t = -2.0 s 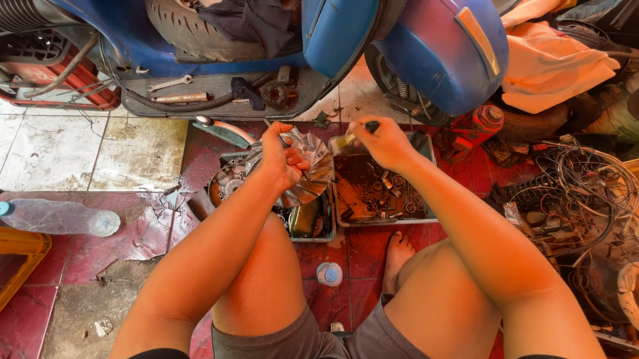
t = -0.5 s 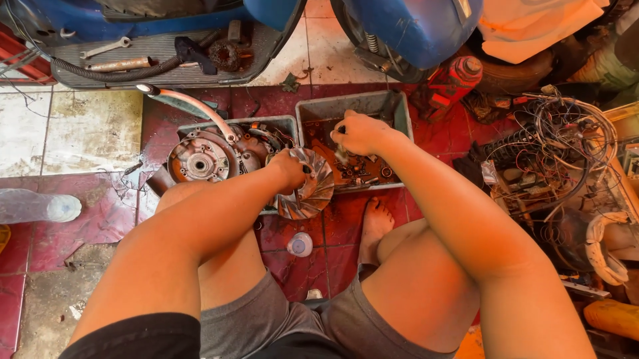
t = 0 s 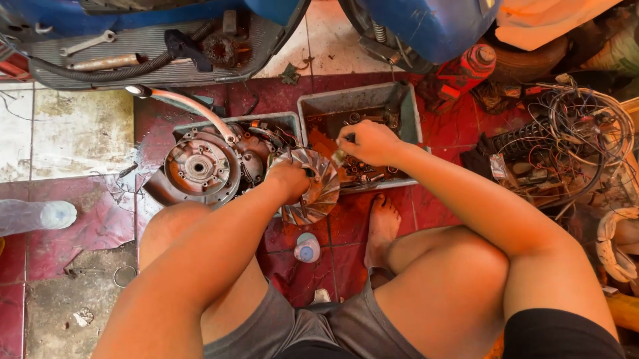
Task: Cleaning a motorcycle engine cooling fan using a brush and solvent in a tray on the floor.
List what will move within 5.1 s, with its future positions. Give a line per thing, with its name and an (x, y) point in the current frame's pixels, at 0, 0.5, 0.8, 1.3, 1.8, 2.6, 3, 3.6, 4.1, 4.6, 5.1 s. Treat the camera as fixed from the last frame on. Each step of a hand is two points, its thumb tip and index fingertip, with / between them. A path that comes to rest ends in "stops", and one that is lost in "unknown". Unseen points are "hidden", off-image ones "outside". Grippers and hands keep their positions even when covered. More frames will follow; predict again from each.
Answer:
small paintbrush with black-tipped handle: (343, 149) (338, 148) (334, 147) (325, 151) (319, 141) (308, 143) (301, 142) (320, 139) (324, 144) (325, 145) (328, 148)
right hand: (344, 142)/(343, 147) (338, 146)/(337, 152) (332, 140)/(333, 148) (324, 141)/(330, 160) (316, 131)/(322, 147) (300, 130)/(311, 152) (299, 134)/(300, 146) (309, 123)/(319, 141) (318, 125)/(318, 144) (316, 124)/(320, 147) (316, 131)/(323, 152)

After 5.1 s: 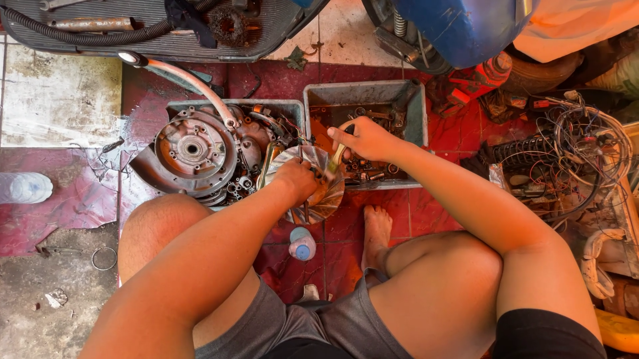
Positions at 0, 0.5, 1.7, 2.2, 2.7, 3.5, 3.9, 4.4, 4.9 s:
small paintbrush with black-tipped handle: (339, 150) (344, 150) (342, 175) (333, 175) (332, 178) (338, 210) (346, 171) (349, 165) (345, 158)
right hand: (329, 131)/(333, 153) (333, 132)/(341, 150) (341, 180)/(351, 184) (327, 174)/(327, 176) (326, 182)/(327, 186) (331, 214)/(330, 208) (340, 170)/(347, 177) (345, 163)/(345, 171) (343, 153)/(340, 163)

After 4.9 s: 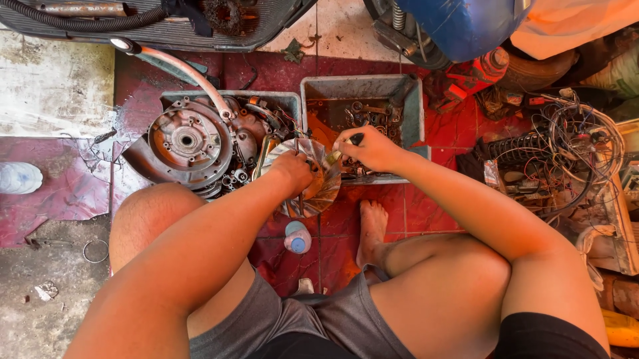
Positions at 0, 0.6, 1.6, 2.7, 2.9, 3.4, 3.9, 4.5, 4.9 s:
small paintbrush with black-tipped handle: (341, 150) (338, 144) (318, 130) (323, 130) (323, 130) (334, 143) (335, 146) stops
right hand: (340, 145)/(336, 155) (335, 142)/(334, 151) (314, 115)/(317, 135) (318, 123)/(321, 134) (320, 124)/(321, 132) (324, 133)/(333, 145) (326, 142)/(332, 153) (333, 137)/(334, 150) (330, 138)/(329, 153)

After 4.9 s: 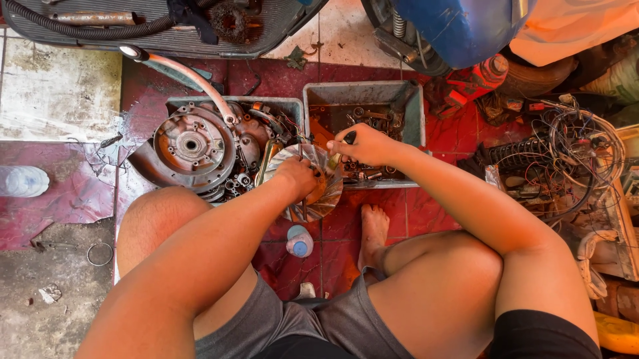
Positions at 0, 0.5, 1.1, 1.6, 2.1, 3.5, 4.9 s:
round finned metal cooling fan: (304, 182) (303, 182) (304, 182) (295, 182) (290, 152) (262, 120) (247, 133)
small paintbrush with black-tipped handle: (339, 151) (340, 153) (339, 158) (389, 141) (413, 92) (349, 142) (375, 102)
black round ring cover: hidden hidden hidden hidden hidden (302, 174) (363, 197)
left hand: (302, 190)/(304, 188) (301, 190)/(303, 187) (302, 188)/(305, 186) (306, 184)/(307, 177) (313, 123)/(304, 128) (275, 70)/(251, 85) (268, 90)/(245, 101)
right hand: (332, 142)/(330, 157) (329, 148)/(333, 159) (335, 156)/(339, 164) (384, 136)/(388, 140) (417, 80)/(406, 89) (327, 159)/(342, 146) (381, 98)/(364, 88)

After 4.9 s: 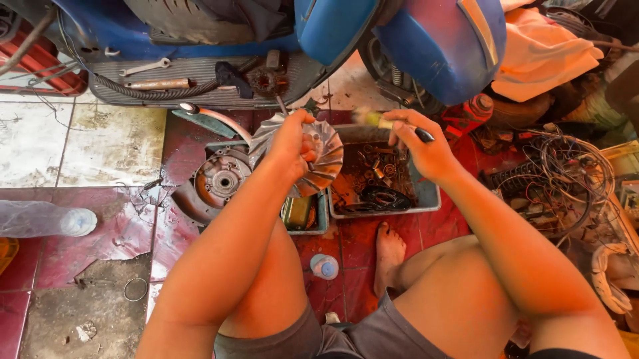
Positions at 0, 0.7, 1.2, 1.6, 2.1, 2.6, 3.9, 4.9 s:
round finned metal cooling fan: (297, 153) (306, 154) (317, 149) (315, 153) (312, 155) (308, 152) stops
small paintbrush with black-tipped handle: (392, 125) (379, 138) (367, 143) (364, 144) (360, 155) (364, 152) (371, 149) (347, 174)
left hand: (313, 120)/(296, 129) (329, 121)/(311, 131) (341, 120)/(322, 131) (343, 122)/(325, 135) (339, 122)/(322, 133) (326, 110)/(311, 123) (311, 108)/(301, 121) (311, 110)/(302, 122)
right hand: (397, 121)/(383, 115) (381, 135)/(376, 140) (370, 139)/(365, 148) (361, 136)/(362, 150) (355, 152)/(354, 165) (356, 145)/(355, 155) (371, 135)/(369, 152) (347, 170)/(354, 179)

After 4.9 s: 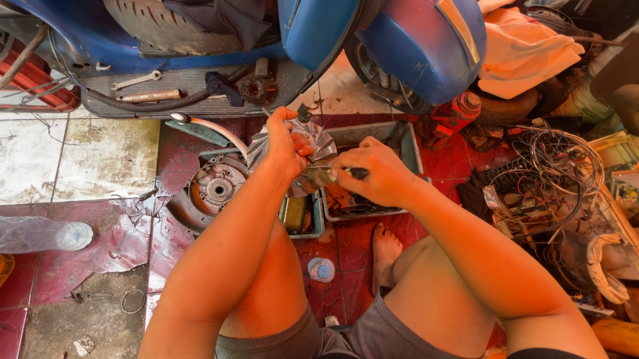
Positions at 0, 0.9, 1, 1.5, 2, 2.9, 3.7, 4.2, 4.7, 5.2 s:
round finned metal cooling fan: (293, 158) (291, 159) (291, 159) (293, 160) (291, 158) (301, 157) (289, 171) (301, 177) (306, 181) (304, 182)
small paintbrush with black-tipped handle: (333, 175) (359, 156) (351, 155) (349, 152) (355, 149) (360, 145) (361, 144) (361, 140) (366, 137) (363, 150)
left hand: (296, 114)/(289, 126) (302, 118)/(292, 128) (302, 118)/(291, 127) (303, 118)/(293, 128) (304, 118)/(292, 127) (321, 136)/(298, 144) (310, 155)/(300, 159) (319, 165)/(315, 168) (324, 170)/(322, 174) (325, 172)/(322, 177)
right hand: (333, 170)/(340, 179) (357, 153)/(365, 157) (349, 150)/(348, 159) (351, 149)/(346, 156) (357, 144)/(351, 152) (361, 139)/(356, 147) (358, 141)/(360, 149) (366, 136)/(360, 143) (365, 132)/(360, 138) (362, 141)/(356, 148)

